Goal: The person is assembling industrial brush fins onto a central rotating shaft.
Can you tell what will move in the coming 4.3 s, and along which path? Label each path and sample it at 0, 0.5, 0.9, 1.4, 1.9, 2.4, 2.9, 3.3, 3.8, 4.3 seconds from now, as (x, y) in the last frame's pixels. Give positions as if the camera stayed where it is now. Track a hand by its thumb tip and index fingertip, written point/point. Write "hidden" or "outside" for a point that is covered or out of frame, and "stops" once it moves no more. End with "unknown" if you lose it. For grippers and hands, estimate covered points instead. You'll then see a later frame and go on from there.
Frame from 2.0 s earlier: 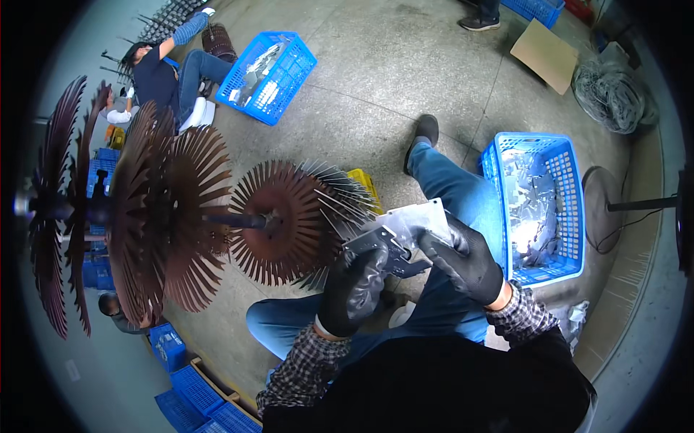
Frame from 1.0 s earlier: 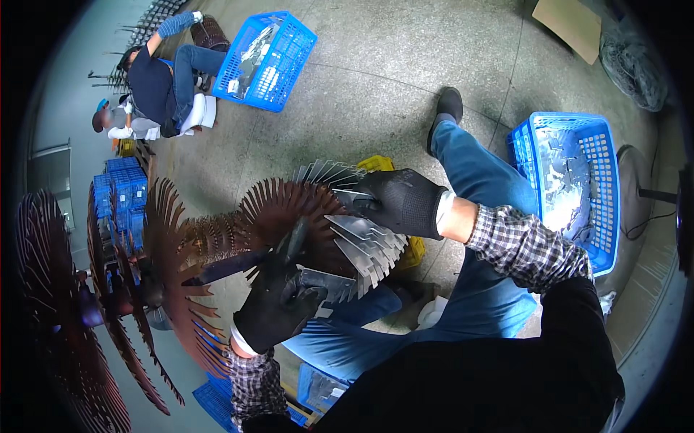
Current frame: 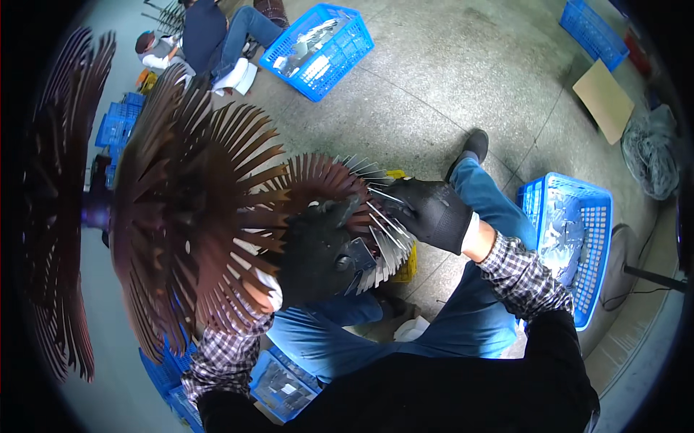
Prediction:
tiered rack of brown finned discs: (206, 211) (204, 212) (202, 202) (205, 200) (209, 189) (230, 178) (257, 164) (278, 157) (313, 137) (241, 159)
notched silver metal plate: (360, 258) (366, 254) (363, 248) (355, 254) (346, 294) (298, 300) (307, 253) (313, 258) (335, 252) (322, 257)
left hand: (343, 260)/(346, 241) (351, 253)/(346, 239) (352, 253)/(343, 239) (344, 264)/(347, 238) (338, 300)/(334, 289) (302, 307)/(300, 299) (296, 263)/(297, 254) (303, 258)/(315, 249) (329, 255)/(332, 247) (303, 257)/(310, 246)
right hand: (398, 212)/(393, 198) (396, 212)/(385, 192) (396, 214)/(377, 192) (430, 221)/(419, 188) (439, 235)/(435, 207) (470, 248)/(459, 229) (388, 157)/(382, 153) (391, 146)/(374, 139) (444, 112)/(435, 101) (393, 160)/(382, 165)

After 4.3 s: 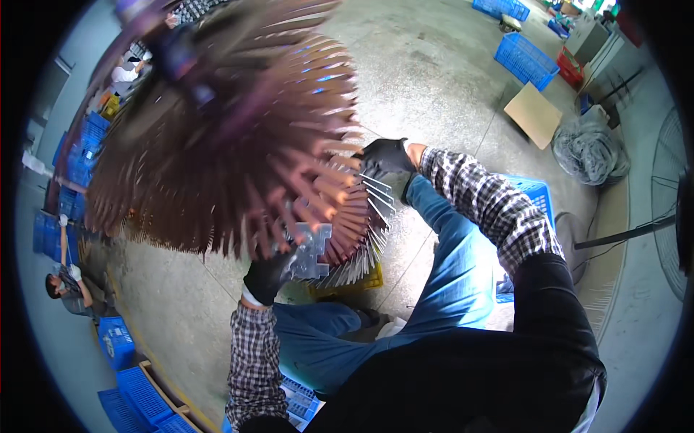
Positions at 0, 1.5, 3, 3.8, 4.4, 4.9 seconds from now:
tiered rack of brown finned discs: (244, 152) (255, 140) (243, 155) (277, 164) (249, 165) (243, 157)
notched silver metal plate: (310, 251) (359, 246) (446, 219) (388, 224) (380, 224) (378, 218)
left hand: (292, 253)/(299, 240) (355, 277)/(351, 246) (279, 173)/(262, 161) (287, 179)/(270, 162) (268, 197)/(258, 180) (344, 234)/(359, 207)
right hand: (368, 165)/(359, 170) (424, 273)/(399, 246) (468, 223)/(460, 216) (398, 229)/(399, 221) (387, 232)/(388, 225) (384, 233)/(384, 219)

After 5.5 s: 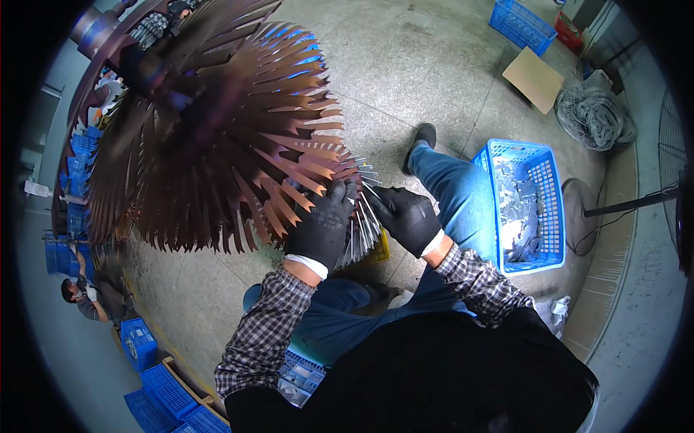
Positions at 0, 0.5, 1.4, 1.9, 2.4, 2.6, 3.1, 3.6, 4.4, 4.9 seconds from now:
tiered rack of brown finned discs: (222, 146) (261, 157) (285, 187) (304, 179) (249, 138) (249, 138) (249, 138) (264, 150) (258, 146) (235, 151)
notched silver metal plate: hidden hidden (519, 192) (533, 196) (437, 183) (407, 200) (443, 186) (375, 190) stops
left hand: (340, 209)/(351, 181) (340, 210)/(349, 192) (290, 227)/(285, 206) (308, 220)/(307, 202) (380, 201)/(379, 172) (369, 217)/(371, 190) (353, 237)/(364, 228) (329, 215)/(336, 187) (335, 213)/(345, 180) (337, 214)/(348, 182)
right hand: (380, 206)/(379, 194) (378, 216)/(373, 194) (518, 198)/(529, 189) (538, 201)/(536, 204) (473, 181)/(450, 184) (450, 185)/(425, 181) (453, 212)/(437, 206) (381, 197)/(380, 193) (379, 202)/(374, 190) (378, 202)/(368, 183)

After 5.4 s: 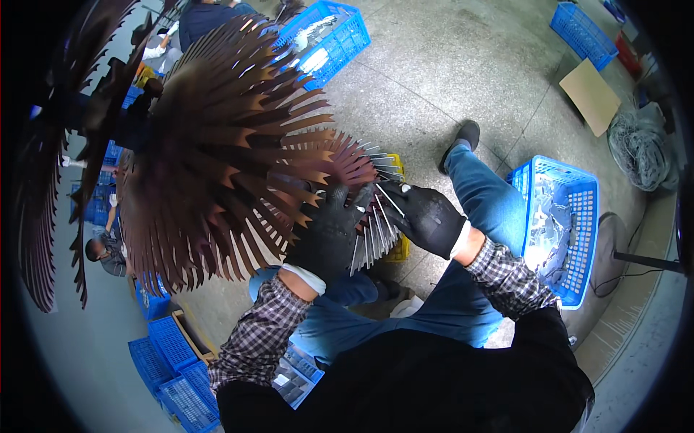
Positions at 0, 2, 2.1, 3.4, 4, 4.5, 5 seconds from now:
tiered rack of brown finned discs: (217, 168) (314, 175) (309, 175) (305, 180) (227, 164) (234, 167) (230, 168)
notched silver metal plate: hidden hidden hidden (566, 196) (427, 260) (402, 187) (393, 190)
left hand: (352, 219)/(371, 187) (338, 220)/(345, 186) (334, 220)/(341, 185) (324, 220)/(324, 190) (394, 251)/(396, 228) (344, 218)/(352, 187) (345, 219)/(355, 186)
right hand: (397, 213)/(386, 188) (553, 237)/(562, 231) (554, 238)/(566, 231) (565, 210)/(566, 203) (434, 266)/(426, 260) (407, 200)/(408, 191) (397, 202)/(396, 196)

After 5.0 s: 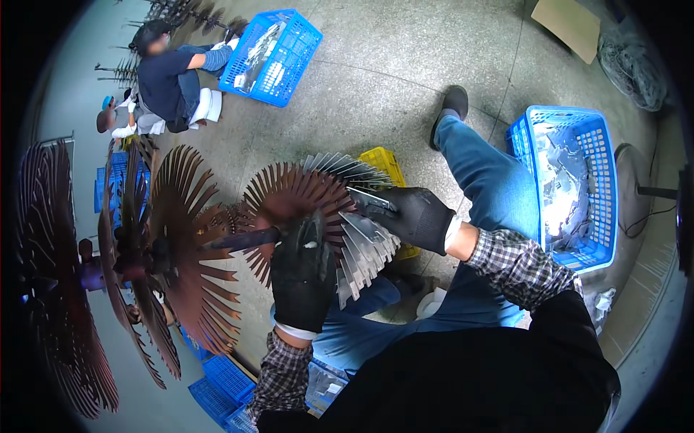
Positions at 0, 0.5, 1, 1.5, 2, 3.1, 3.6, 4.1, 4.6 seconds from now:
tiered rack of brown finned discs: (195, 249) (190, 251) (192, 245) (195, 245) (183, 237) (200, 251) (230, 242) (237, 243) (258, 249)
left hand: (326, 251)/(323, 216) (328, 244)/(330, 205) (329, 235)/(331, 198) (336, 232)/(334, 196) (334, 248)/(335, 213) (247, 232)/(240, 224) (223, 241)/(227, 227) (225, 245)/(226, 229) (201, 252)/(218, 224)
right hand: (377, 214)/(377, 206) (381, 219)/(373, 203) (381, 219)/(374, 202) (382, 219)/(368, 199) (379, 220)/(356, 196) (426, 126)/(414, 116) (474, 113)/(456, 99) (565, 171)/(568, 159) (553, 136)/(559, 135)

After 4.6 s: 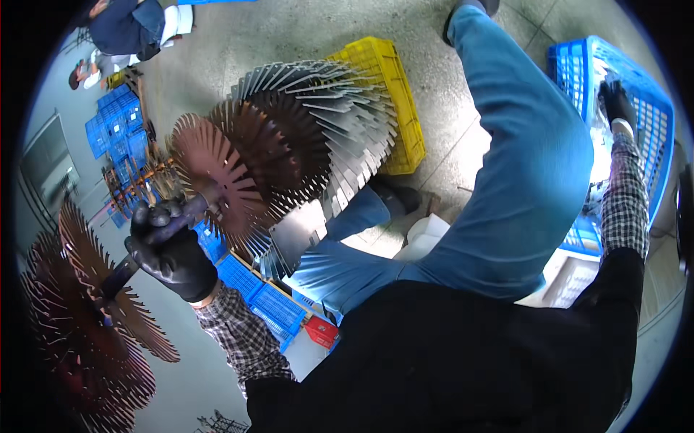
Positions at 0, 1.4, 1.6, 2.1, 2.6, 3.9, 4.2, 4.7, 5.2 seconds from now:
tiered rack of brown finned discs: (195, 211) (147, 203) stops
small stack of silver metal plates: hidden (615, 189) (614, 189) (625, 228) (530, 294) (441, 251) (426, 259) (430, 281) (387, 286)
left hand: (137, 240)/(145, 205) (205, 280)/(194, 266) (245, 316)/(234, 310) (453, 339)/(480, 288) (482, 272)/(506, 247) (417, 263)/(426, 262) (411, 258)/(419, 259) (409, 291)/(428, 286) (376, 327)/(400, 317)
right hand: (606, 83)/(613, 85) (633, 194)/(629, 193) (625, 201)/(624, 201) (612, 257)/(630, 256) (551, 319)/(567, 325) (520, 285)/(508, 258) (452, 307)/(439, 291) (443, 337)/(442, 306) (447, 287)/(452, 263)

